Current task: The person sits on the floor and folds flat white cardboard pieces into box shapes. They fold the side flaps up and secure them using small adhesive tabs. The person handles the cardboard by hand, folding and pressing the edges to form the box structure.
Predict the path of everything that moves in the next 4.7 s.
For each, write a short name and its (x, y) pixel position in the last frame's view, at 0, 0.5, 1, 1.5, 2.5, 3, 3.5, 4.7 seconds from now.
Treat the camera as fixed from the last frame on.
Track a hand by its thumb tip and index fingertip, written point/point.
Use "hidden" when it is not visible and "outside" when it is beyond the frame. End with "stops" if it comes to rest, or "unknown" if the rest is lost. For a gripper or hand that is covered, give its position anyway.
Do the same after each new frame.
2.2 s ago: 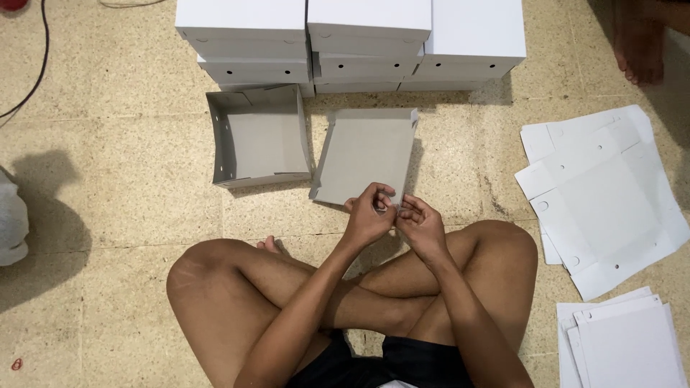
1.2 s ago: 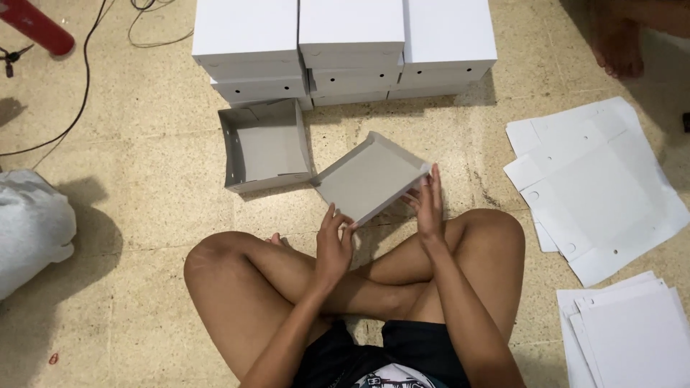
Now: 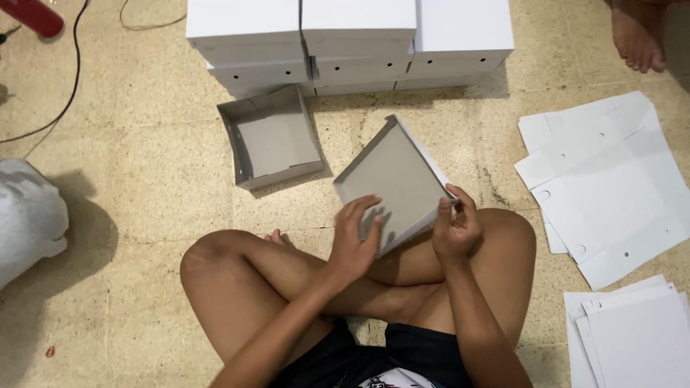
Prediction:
shallow white and gray cardboard box lid: (395, 183) (368, 159) (361, 158) (361, 153) (353, 157) (344, 163) stops
left hand: (378, 216)/(382, 199) (391, 213)/(390, 206) (384, 202)/(392, 201) stops
right hand: (445, 200)/(450, 188) (383, 206)/(384, 194) (385, 207)/(395, 190) (386, 203)/(393, 199) (391, 205)/(394, 203) (390, 203)/(396, 202) (392, 201)/(398, 202) (385, 204)/(389, 202)

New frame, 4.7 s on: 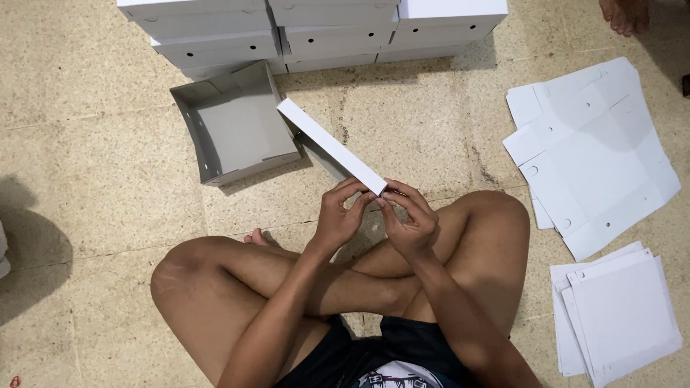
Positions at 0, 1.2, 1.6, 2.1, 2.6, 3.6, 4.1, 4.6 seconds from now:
shallow white and gray cardboard box lid: (331, 153) (344, 151) (353, 152) (351, 160) (358, 155) (358, 153) (371, 142) (362, 153)
left hand: (375, 191)/(380, 192) (392, 207)/(388, 196) (369, 209)/(375, 209) (368, 226)/(367, 220) (368, 220)/(366, 213) (367, 217)/(364, 214) (363, 209)/(360, 203) (386, 211)/(390, 190)
right hand: (379, 197)/(385, 196) (384, 208)/(384, 208) (391, 207)/(398, 169) (406, 154)/(423, 126) (412, 142)/(415, 140) (416, 142)/(415, 137) (428, 137)/(433, 134) (389, 200)/(402, 192)

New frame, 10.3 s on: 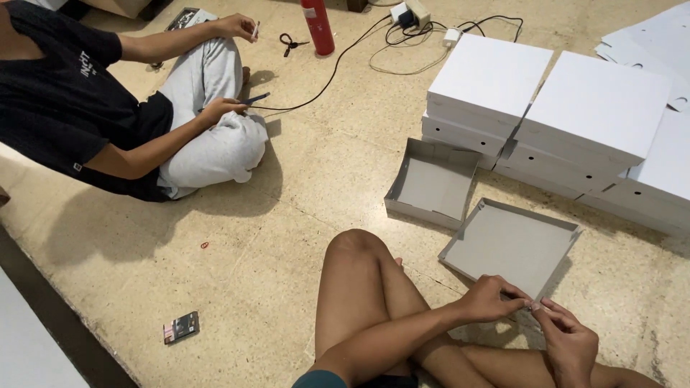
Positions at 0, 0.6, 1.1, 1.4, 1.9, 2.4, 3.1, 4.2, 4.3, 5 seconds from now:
shallow white and gray cardboard box lid: (510, 250) (509, 250) (507, 250) (512, 249) (518, 256) (566, 280) (538, 261) (535, 253) (533, 253) (526, 248)
left hand: (530, 302)/(532, 302) (528, 298)/(530, 299) (529, 308)/(533, 296) (540, 315)/(534, 301) (530, 316)/(529, 312) (515, 310)/(521, 308) (514, 308)/(525, 298) (575, 268)/(587, 258) (578, 264)/(586, 257) (582, 252)/(584, 248)
right hand: (533, 306)/(536, 311) (534, 310)/(531, 309) (526, 315)/(527, 311) (531, 313)/(545, 313) (557, 303)/(551, 296) (630, 313)/(674, 332) (572, 301)/(590, 294) (596, 257)/(593, 251) (593, 259)/(591, 251) (582, 258)/(585, 258)

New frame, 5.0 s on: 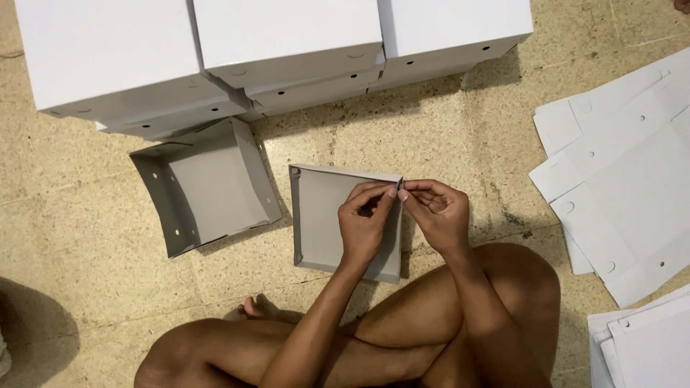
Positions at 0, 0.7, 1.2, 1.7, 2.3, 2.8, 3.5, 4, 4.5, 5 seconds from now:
shallow white and gray cardboard box lid: (346, 222) (351, 227) (349, 227) (346, 227) (350, 231) (370, 219) (363, 179) (378, 190) (361, 180) (358, 171)
left hand: (396, 190)/(395, 183) (401, 192)/(403, 184) (393, 188)/(398, 183) (395, 189)/(395, 183) (397, 189)/(402, 179) (427, 227)/(437, 199) (344, 246)/(357, 228) (327, 245)/(332, 241) (329, 238)/(334, 238) (332, 228)/(339, 225)
right hand: (401, 193)/(404, 186) (409, 188)/(407, 188) (405, 191)/(406, 190) (399, 193)/(405, 188) (406, 192)/(404, 187) (444, 202)/(436, 175) (416, 217)/(418, 215) (423, 235)/(425, 236) (412, 219)/(417, 216) (411, 210)/(419, 205)

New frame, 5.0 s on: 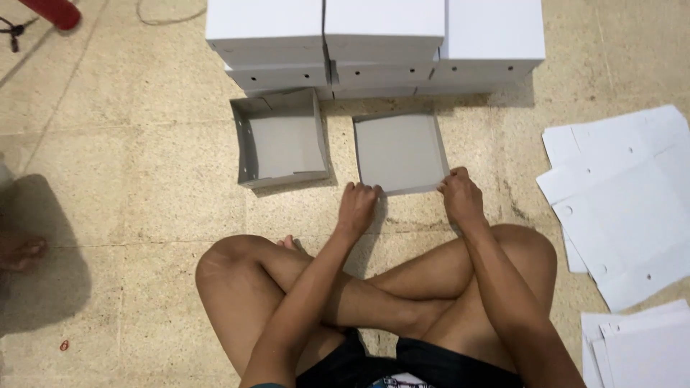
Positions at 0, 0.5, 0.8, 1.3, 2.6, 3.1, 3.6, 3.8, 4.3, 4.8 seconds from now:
shallow white and gray cardboard box lid: (400, 152) (400, 157) (397, 160) (399, 166) (402, 172) (395, 169) (395, 172) (395, 175) (396, 171) (393, 163)
left hand: (369, 198)/(374, 197) (364, 199)/(370, 195) (365, 202)/(368, 202) (367, 209)/(352, 181) (380, 200)/(370, 174) (372, 199)/(355, 201) (362, 208)/(357, 211) (358, 207)/(353, 207) stops
right hand: (439, 190)/(445, 190) (436, 196)/(441, 189) (436, 200)/(440, 195) (435, 207)/(449, 180) (459, 185)/(474, 168) (444, 198)/(446, 199) (437, 205)/(440, 208) (439, 210)/(442, 214) (438, 202)/(440, 204) (432, 206)/(435, 188)

